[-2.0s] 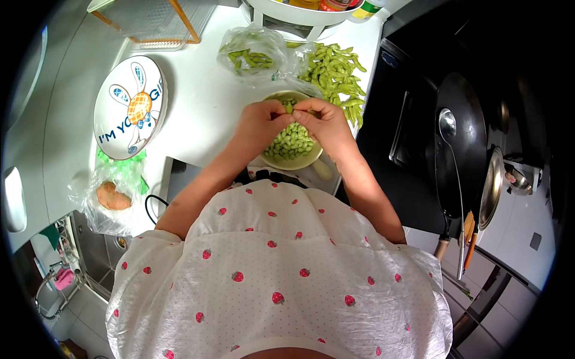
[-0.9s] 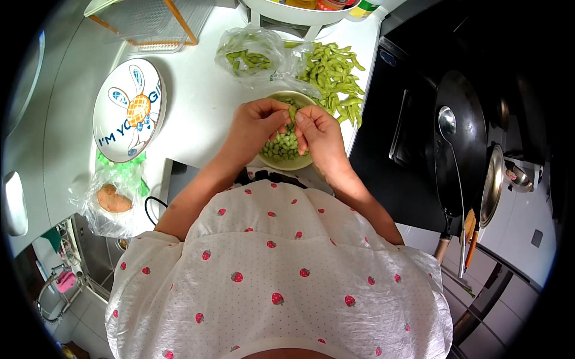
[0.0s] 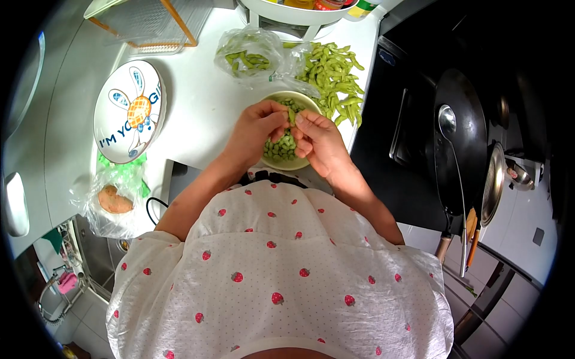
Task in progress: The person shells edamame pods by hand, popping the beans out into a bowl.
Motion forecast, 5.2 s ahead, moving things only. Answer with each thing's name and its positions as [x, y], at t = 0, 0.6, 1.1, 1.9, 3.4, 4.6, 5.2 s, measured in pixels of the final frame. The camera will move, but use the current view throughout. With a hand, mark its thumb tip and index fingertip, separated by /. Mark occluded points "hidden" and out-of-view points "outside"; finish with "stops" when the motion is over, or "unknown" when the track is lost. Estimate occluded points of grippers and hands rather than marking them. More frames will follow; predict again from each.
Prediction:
green edamame pod: [291, 116] [293, 117] [293, 118] [322, 105] hidden hidden hidden
left hand: [285, 116]/[286, 118] [286, 119]/[288, 107] [287, 115]/[292, 115] [260, 90]/[293, 97] [232, 87]/[246, 86] [267, 102]/[277, 104] [287, 143]/[309, 139]
right hand: [299, 117]/[296, 125] [295, 121]/[295, 128] [299, 127]/[301, 128] [328, 104]/[323, 108] [256, 61]/[258, 56] [270, 124]/[280, 121] [292, 153]/[294, 158]

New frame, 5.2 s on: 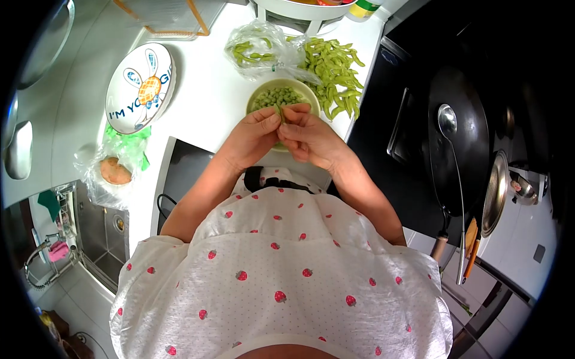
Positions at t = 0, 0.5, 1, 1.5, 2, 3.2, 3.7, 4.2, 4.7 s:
left hand: [275, 114]/[299, 115] [286, 106]/[302, 113] [282, 106]/[288, 108] [281, 112]/[284, 114] [280, 112]/[280, 110] [284, 111]/[283, 114] [281, 120]/[275, 121] [283, 117]/[277, 114] [286, 120]/[280, 117]
right hand: [280, 125]/[282, 131] [288, 121]/[298, 134] [289, 120]/[301, 121] [288, 123]/[298, 124] [294, 123]/[297, 123] [294, 112]/[292, 120] [287, 117]/[289, 111] [293, 116]/[294, 113] [297, 114]/[296, 111]

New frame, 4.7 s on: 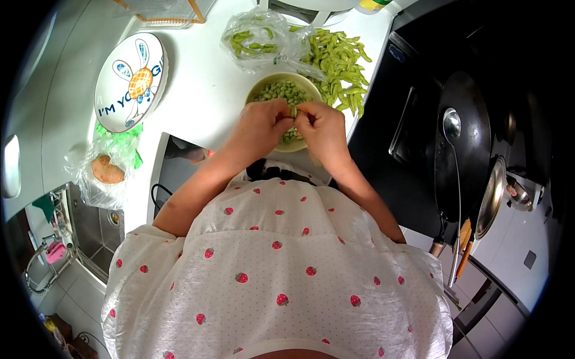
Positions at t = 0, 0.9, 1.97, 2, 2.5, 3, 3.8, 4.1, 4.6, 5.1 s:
green edamame pod: [293, 111] [293, 108] [341, 69] [340, 68] hidden hidden hidden hidden hidden hidden
green edamame pod: hidden hidden hidden hidden hidden [259, 53] [282, 105] [285, 107] [283, 108] [287, 117]
left hand: [289, 121]/[283, 118] [284, 105]/[280, 100] [260, 86]/[282, 89] [259, 86]/[280, 89] [255, 81]/[274, 85] [240, 74]/[249, 67] [276, 108]/[281, 103] [277, 109]/[281, 108] [278, 108]/[286, 109] [278, 118]/[278, 128]
right hand: [301, 115]/[300, 112] [304, 111]/[306, 110] [348, 66]/[343, 58] [349, 64]/[343, 57] [265, 43]/[264, 45] [262, 51]/[258, 55] [285, 114]/[288, 111] [288, 116]/[293, 111] [286, 116]/[292, 118] [289, 127]/[294, 125]

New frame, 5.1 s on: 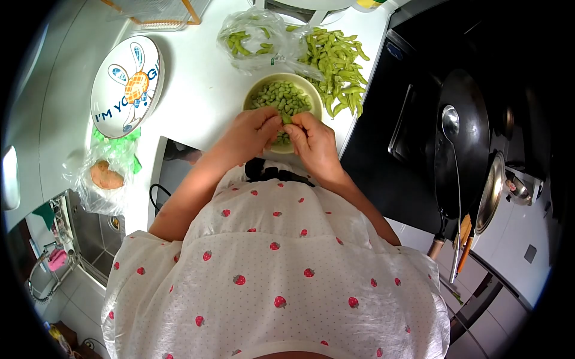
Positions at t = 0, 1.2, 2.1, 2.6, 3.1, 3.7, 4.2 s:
green edamame pod: [287, 119] [290, 122] [293, 120] [328, 55] hidden hidden hidden
green edamame pod: hidden hidden hidden hidden hidden [259, 30] [274, 32]
left hand: [278, 120]/[278, 131] [283, 125]/[279, 137] [286, 125]/[287, 116] [282, 111]/[278, 105] [274, 103]/[271, 112] [242, 85]/[252, 81] [270, 74]/[272, 66]
right hand: [289, 129]/[293, 127] [291, 133]/[301, 130] [299, 126]/[302, 134] [330, 64]/[330, 53] [268, 44]/[269, 47] [260, 37]/[259, 30] [274, 34]/[278, 29]

